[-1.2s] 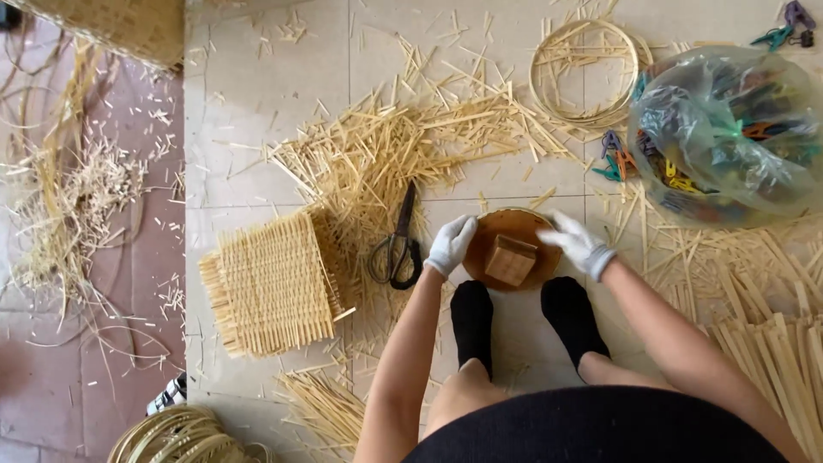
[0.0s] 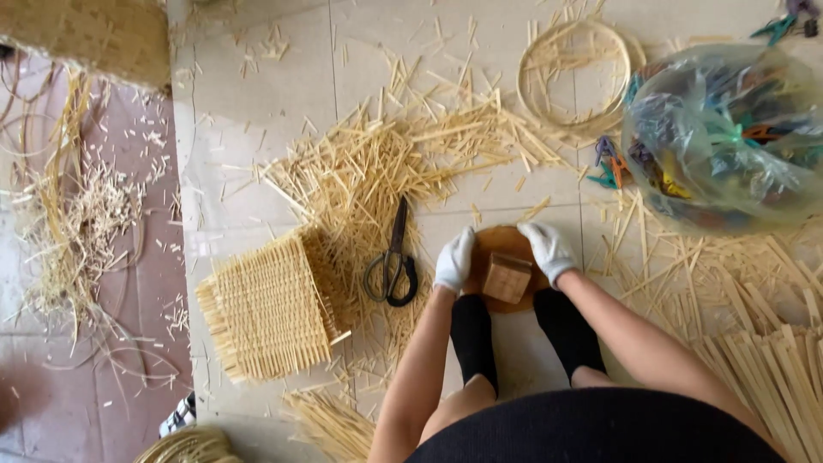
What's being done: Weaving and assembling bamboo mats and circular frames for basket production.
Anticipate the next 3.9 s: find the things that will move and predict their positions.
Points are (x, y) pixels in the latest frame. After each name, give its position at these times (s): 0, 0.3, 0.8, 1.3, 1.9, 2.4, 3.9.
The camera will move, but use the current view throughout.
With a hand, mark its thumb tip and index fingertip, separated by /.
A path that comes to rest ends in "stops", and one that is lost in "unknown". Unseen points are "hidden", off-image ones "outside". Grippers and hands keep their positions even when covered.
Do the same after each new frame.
round wooden mold with block handle: (504, 270) (506, 271) (503, 269) (362, 226) stops
left hand: (474, 232)/(476, 233) (515, 279)/(520, 255) (513, 291)/(528, 271) (391, 225)/(367, 207) (468, 246)/(465, 243) (457, 257)/(456, 251) (464, 231)/(462, 227)
right hand: (524, 223)/(519, 225) (532, 218)/(526, 218) (524, 227)/(522, 221) (512, 225)/(513, 223) (485, 232)/(486, 233) (523, 240)/(526, 232) (532, 251)/(539, 243)

